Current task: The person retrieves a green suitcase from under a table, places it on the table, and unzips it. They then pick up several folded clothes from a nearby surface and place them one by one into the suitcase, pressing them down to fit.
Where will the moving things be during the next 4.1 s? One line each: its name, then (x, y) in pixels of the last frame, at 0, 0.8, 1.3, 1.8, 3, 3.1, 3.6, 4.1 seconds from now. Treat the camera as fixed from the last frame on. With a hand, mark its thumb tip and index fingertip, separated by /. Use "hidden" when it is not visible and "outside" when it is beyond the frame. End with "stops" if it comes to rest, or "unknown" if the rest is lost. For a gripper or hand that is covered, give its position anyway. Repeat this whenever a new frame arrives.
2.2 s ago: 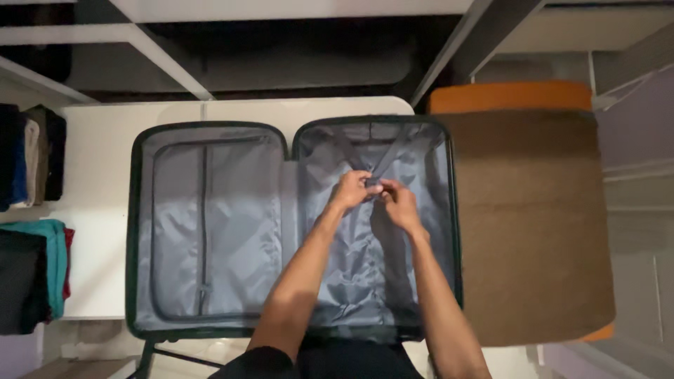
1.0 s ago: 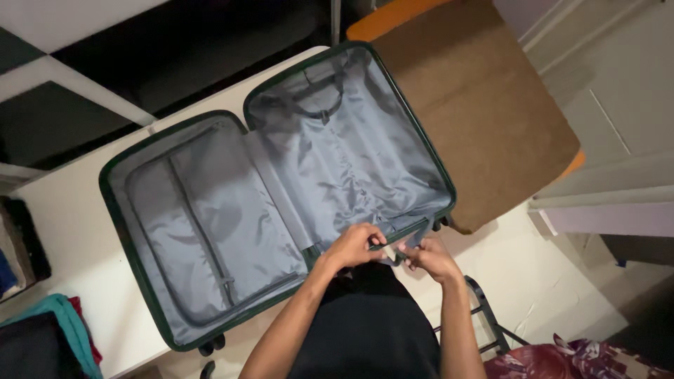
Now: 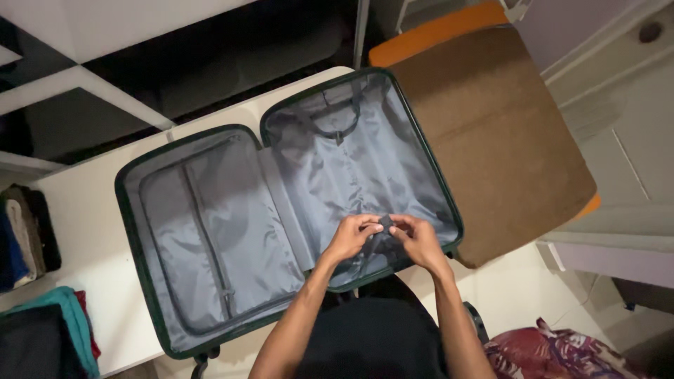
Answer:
gray suitcase strap with buckle: (338, 136) (338, 136) (338, 136) (338, 121) (355, 142) (355, 144) (356, 146) (357, 150)
gray suitcase strap with buckle: (385, 224) (384, 216) (380, 210) (379, 190) (360, 155) (361, 157) (362, 158) (363, 166)
left hand: (381, 227)/(383, 220) (376, 209)/(381, 211) (371, 204)/(375, 205) (342, 114)/(333, 127) (352, 140)/(351, 145) (353, 142)/(351, 147) (353, 143)/(352, 149) (354, 148)/(352, 153)
right hand: (391, 230)/(388, 219) (391, 213)/(389, 211) (386, 210)/(382, 210) (379, 179)/(378, 177) (364, 152)/(362, 152) (363, 152)/(361, 151) (366, 154)/(371, 150) (368, 167)/(367, 163)

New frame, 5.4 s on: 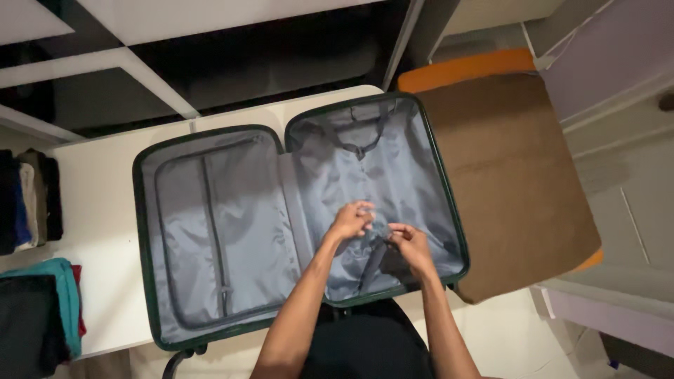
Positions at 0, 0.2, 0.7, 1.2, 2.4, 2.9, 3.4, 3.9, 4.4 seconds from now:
gray suitcase strap with buckle: (359, 151) (359, 151) (359, 151) (359, 151) (361, 150) (344, 97) (346, 86) stops
gray suitcase strap with buckle: (384, 233) (396, 255) (396, 323) (389, 300) hidden hidden (395, 275) hidden hidden
left hand: (373, 216)/(373, 208) (390, 264)/(392, 259) (379, 322)/(384, 315) (367, 318)/(362, 295) (354, 150)/(338, 124) (327, 107)/(323, 97) (320, 196)/(319, 190) (274, 273)/(285, 283) outside
right hand: (391, 236)/(388, 228) (404, 251)/(401, 241) (411, 307)/(405, 309) (405, 300)/(406, 290) (365, 152)/(367, 150) (350, 105)/(349, 84) (345, 206)/(342, 191) (300, 260)/(306, 260) (203, 304)/(205, 299)

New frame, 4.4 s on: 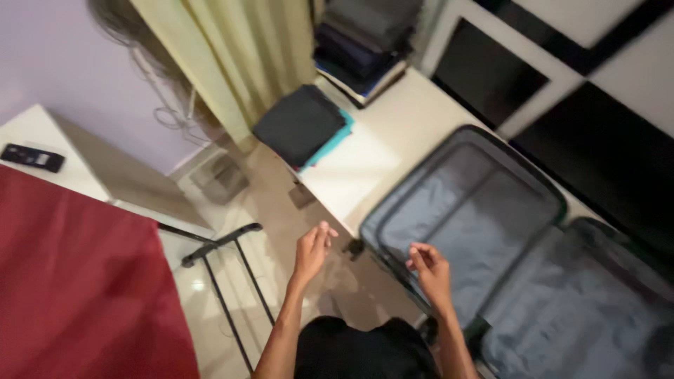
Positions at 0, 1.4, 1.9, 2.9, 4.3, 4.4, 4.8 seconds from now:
folded black clothes bundle: (299, 125) (299, 121) (293, 119) (297, 126) (303, 108) (296, 107) (300, 115)
folded teal and red clothes bundle: (335, 137) (335, 137) (333, 124) (308, 127) stops
left hand: (323, 225)/(334, 237) (283, 119)/(273, 92) (278, 114)/(276, 103) (262, 114)/(266, 115) (274, 89)/(287, 112) (279, 79)/(294, 103) (284, 105)/(297, 101)
right hand: (415, 250)/(412, 246) (300, 126)/(321, 140) (283, 109)/(307, 111) (304, 130)/(305, 136) (274, 116)/(295, 104) (264, 121)/(285, 103) (261, 105)/(287, 102)

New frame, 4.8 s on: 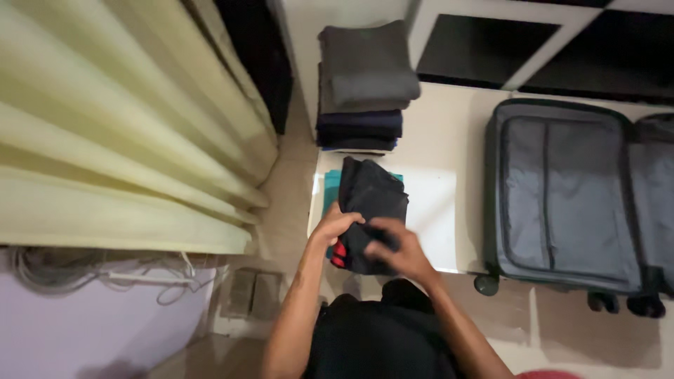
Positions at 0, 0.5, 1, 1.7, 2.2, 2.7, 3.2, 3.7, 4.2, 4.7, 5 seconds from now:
folded black clothes bundle: (372, 213) (498, 262) (663, 337) outside outside outside outside outside outside outside outside
left hand: (361, 220)/(361, 203) (495, 258)/(504, 223) (668, 319)/(672, 300) outside outside outside outside/(657, 231) outside/(632, 236) outside/(671, 226) outside outside
right hand: (368, 250)/(377, 221) (542, 282)/(510, 250) outside outside outside outside outside outside outside outside outside

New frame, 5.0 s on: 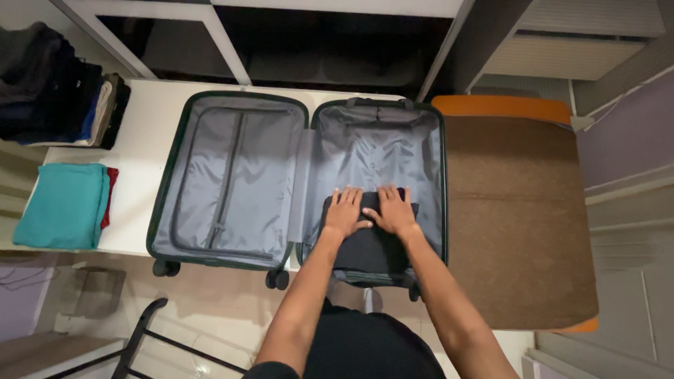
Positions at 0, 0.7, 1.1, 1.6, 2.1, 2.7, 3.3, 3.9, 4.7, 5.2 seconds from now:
folded teal and red clothes bundle: (64, 206) (64, 206) (64, 206) (64, 206) (64, 206) (64, 206) (64, 206) (62, 218) (70, 223) (74, 239)
left hand: (370, 226)/(360, 188) (365, 228)/(356, 199) (368, 247)/(355, 214) (365, 240)/(351, 212) (338, 254)/(340, 245) (117, 313)/(136, 320) (10, 316)/(19, 309) (3, 238)/outside outside/(14, 206) outside/(24, 206)
right hand: (366, 210)/(380, 188) (379, 210)/(388, 202) (371, 241)/(388, 210) (369, 249)/(386, 212) (366, 238)/(372, 221) (193, 259)/(209, 262) (35, 282)/(50, 270) (35, 224)/(66, 227) (14, 215)/(46, 217) (7, 237)/(56, 229)

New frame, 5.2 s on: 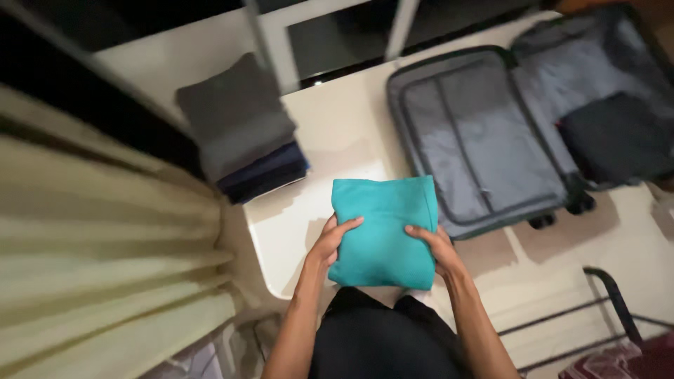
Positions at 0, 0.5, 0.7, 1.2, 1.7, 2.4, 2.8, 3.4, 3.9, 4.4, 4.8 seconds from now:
folded teal and red clothes bundle: (383, 232) (539, 270) (586, 295) (621, 247) (648, 143) (616, 133) (612, 138) (614, 139) (598, 147) (614, 134) (621, 138)
left hand: (361, 218)/(361, 207) (569, 255)/(552, 241) (627, 285)/(609, 262) outside outside outside outside (664, 115)/(641, 88) (643, 102)/(610, 102) (659, 125)/(626, 112) (646, 133)/(626, 125)
right hand: (409, 228)/(407, 215) (624, 283)/(595, 271) outside/(651, 298) outside outside outside outside (635, 102)/(625, 89) (670, 94)/(662, 86) outside outside

